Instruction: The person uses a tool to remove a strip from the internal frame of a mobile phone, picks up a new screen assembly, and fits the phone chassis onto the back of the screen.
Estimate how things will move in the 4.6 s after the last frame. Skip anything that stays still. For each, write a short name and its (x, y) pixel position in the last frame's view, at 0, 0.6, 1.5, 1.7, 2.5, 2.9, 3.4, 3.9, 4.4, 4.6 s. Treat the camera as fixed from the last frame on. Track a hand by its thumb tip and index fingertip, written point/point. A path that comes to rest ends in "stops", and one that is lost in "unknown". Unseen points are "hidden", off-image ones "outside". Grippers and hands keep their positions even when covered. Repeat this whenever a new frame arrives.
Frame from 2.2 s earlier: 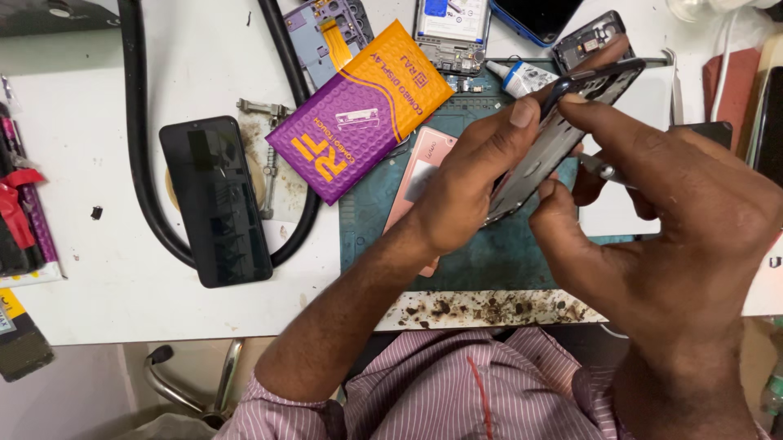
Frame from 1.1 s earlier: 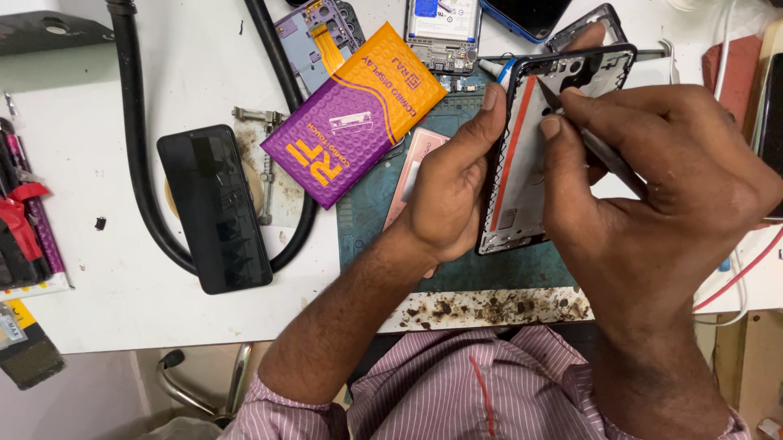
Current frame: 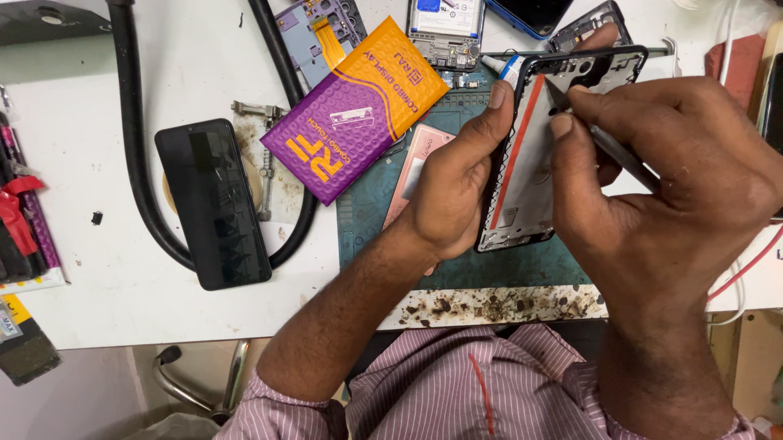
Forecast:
left hand: (488, 99)/(554, 100) (490, 100)/(558, 102) (490, 99)/(560, 106) (488, 98)/(563, 117) (487, 96)/(561, 112) (483, 95)/(556, 106) (489, 95)/(567, 103) stops
right hand: (582, 129)/(586, 105) (586, 130)/(591, 110) (575, 128)/(578, 104) (563, 121)/(573, 108) (566, 126)/(576, 109) (567, 127)/(571, 106) (565, 121)/(574, 108) (572, 130)/(579, 107) (583, 139)/(584, 113) (581, 137)/(584, 111)

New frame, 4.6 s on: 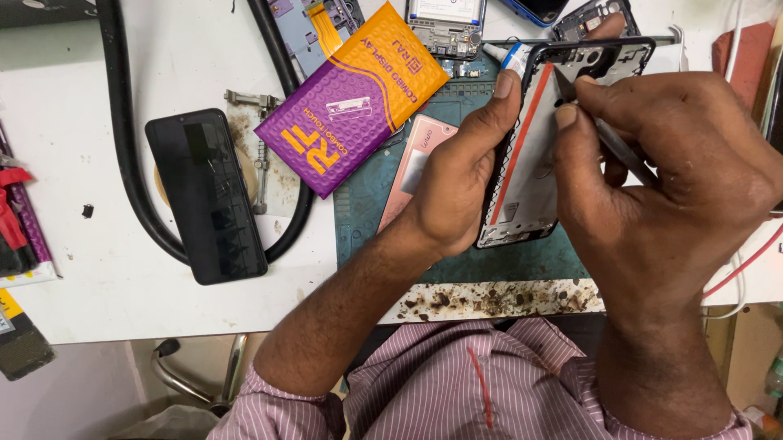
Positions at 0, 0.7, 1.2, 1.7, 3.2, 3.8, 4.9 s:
phone chassis frame: (553, 142) (548, 137) (590, 98) (570, 116) (561, 124) (561, 118) (548, 121)
red adhesive liner strip: (517, 144) (517, 144) hidden hidden (552, 114) (570, 97) (502, 143)
metal craft knife: (612, 139) (622, 133) (659, 140) (657, 143) (650, 153) (650, 148) (577, 153)
left hand: (492, 86)/(566, 96) (501, 91)/(565, 116) (543, 113)/(594, 70) (534, 104)/(581, 69) (543, 107)/(590, 68) (546, 110)/(593, 70) (486, 66)/(567, 78)
right hand: (586, 128)/(591, 101) (589, 128)/(594, 105) (614, 132)/(632, 136) (609, 128)/(638, 139) (597, 112)/(613, 113) (600, 123)/(611, 113) (560, 157)/(584, 153)

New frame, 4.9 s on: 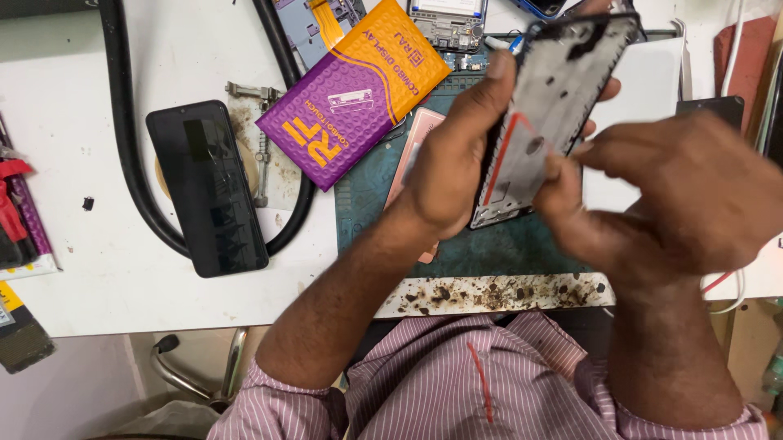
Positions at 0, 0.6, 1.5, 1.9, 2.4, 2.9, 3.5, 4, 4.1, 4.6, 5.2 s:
phone chassis frame: (551, 120) (494, 92) (480, 93) (441, 79) (286, 214) (320, 248) (352, 209) stops
red adhesive liner strip: (505, 141) (552, 229) (593, 187) (643, 168) stops
metal craft knife: (580, 152) (595, 185) (610, 220) (652, 189) (559, 175) (524, 205) (511, 256) (513, 243) (513, 242) (511, 246) (510, 251)
left hand: (489, 64)/(570, 78) (419, 24)/(518, 18) (401, 19)/(514, 10) (346, 3)/(457, 2) (170, 177)/(262, 112) (240, 216)/(315, 176) (277, 168)/(359, 140) (285, 170)/(362, 144) (284, 170)/(361, 144) stops
right hand: (563, 156)/(587, 151) (649, 234)/(671, 238) (562, 207)/(561, 195) (637, 211)/(643, 144) (482, 234)/(471, 211) (515, 178)/(530, 145) (498, 250)/(476, 230) (484, 245)/(468, 229) (485, 245)/(469, 228) (484, 247)/(467, 228) (483, 251)/(444, 216)

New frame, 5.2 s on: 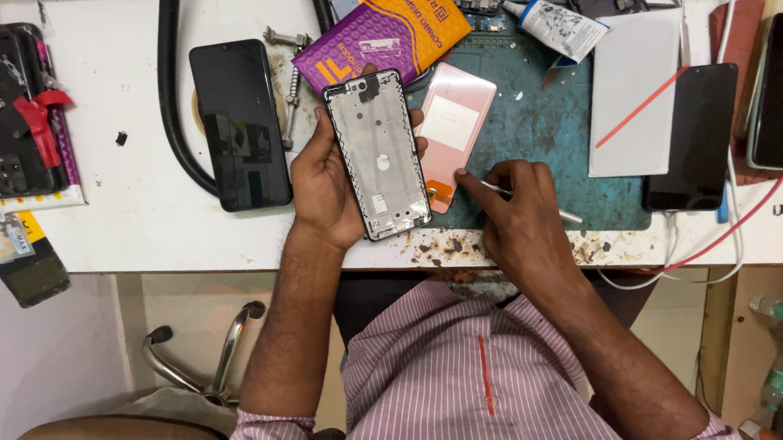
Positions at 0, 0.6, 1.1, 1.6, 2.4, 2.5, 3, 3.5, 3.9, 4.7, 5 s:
phone chassis frame: (377, 154) (376, 154) (376, 153) (376, 153) (371, 158) (372, 163) (372, 166) (359, 165) (353, 165) (365, 151) (362, 153)
metal craft knife: (524, 199) (519, 200) (523, 196) (522, 195) (523, 188) (526, 185) (536, 105) (639, 110) (732, 115) (575, 108) (575, 108)
clear protective film: (450, 137) (450, 137) (450, 137) (450, 137) (450, 137) (451, 135) (497, 109) (703, 118) (715, 116) (705, 115) (705, 115)
left hand: (315, 109)/(388, 93) (314, 110)/(387, 97) (314, 110)/(390, 95) (315, 109)/(390, 96) (310, 115)/(385, 100) (311, 119)/(389, 106) (314, 121)/(390, 110) (296, 121)/(372, 102) (287, 116)/(365, 97) (305, 99)/(383, 89) (303, 99)/(380, 87)
right hand: (495, 212)/(461, 173) (493, 205)/(475, 184) (494, 201)/(473, 177) (495, 201)/(475, 176) (502, 207)/(467, 170) (506, 199)/(469, 165) (552, 114)/(516, 82) (708, 154)/(707, 113) (713, 129)/(728, 114) (524, 157)/(505, 136) (488, 148)/(474, 146)

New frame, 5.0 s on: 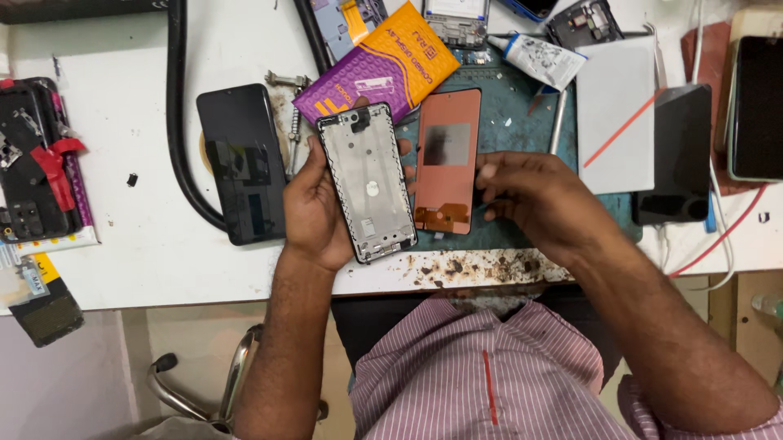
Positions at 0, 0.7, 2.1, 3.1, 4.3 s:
phone chassis frame: (367, 183) (380, 201) (548, 192) (525, 95) (517, 120)
pink-backed screen assembly: (448, 160) (564, 201) (665, 94) (729, 72) (587, 117)
left hand: (310, 137)/(381, 123) (309, 151)/(387, 125) (477, 110)/(579, 91) (469, 33)/(552, 39) (478, 70)/(529, 52)
right hand: (485, 173)/(472, 171) (589, 225)/(566, 164) (752, 80)/(660, 39) (714, 142)/(758, 33) (533, 188)/(612, 89)

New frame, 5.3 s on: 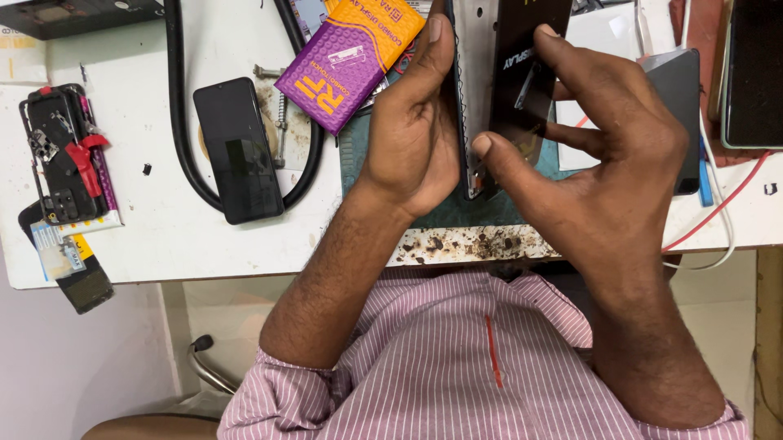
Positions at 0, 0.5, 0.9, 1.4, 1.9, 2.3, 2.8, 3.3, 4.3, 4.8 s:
phone chassis frame: (472, 86) (473, 87) (475, 90) (474, 91) (473, 93) (471, 97) (471, 96) (472, 85) (475, 91) (501, 102)
pink-backed screen assembly: (524, 79) (513, 80) (511, 83) (506, 87) (502, 89) (497, 94) (495, 92) (496, 82) (484, 90) (502, 102)
left hand: (427, 30)/(475, 17) (436, 33)/(481, 20) (438, 30)/(486, 25) (440, 36)/(485, 13) (441, 37)/(484, 30) (442, 44)/(482, 28) (444, 42)/(481, 14) (445, 34)/outside (478, 70)/(480, 22) (480, 101)/(496, 20)
right hand: (488, 148)/(540, 44) (479, 141)/(528, 45) (479, 142)/(528, 38) (475, 144)/(521, 44) (475, 142)/(515, 45) (473, 138)/(511, 50) (469, 143)/(506, 54) (467, 146)/(503, 51) (478, 143)/(519, 65) (519, 133)/(539, 106)

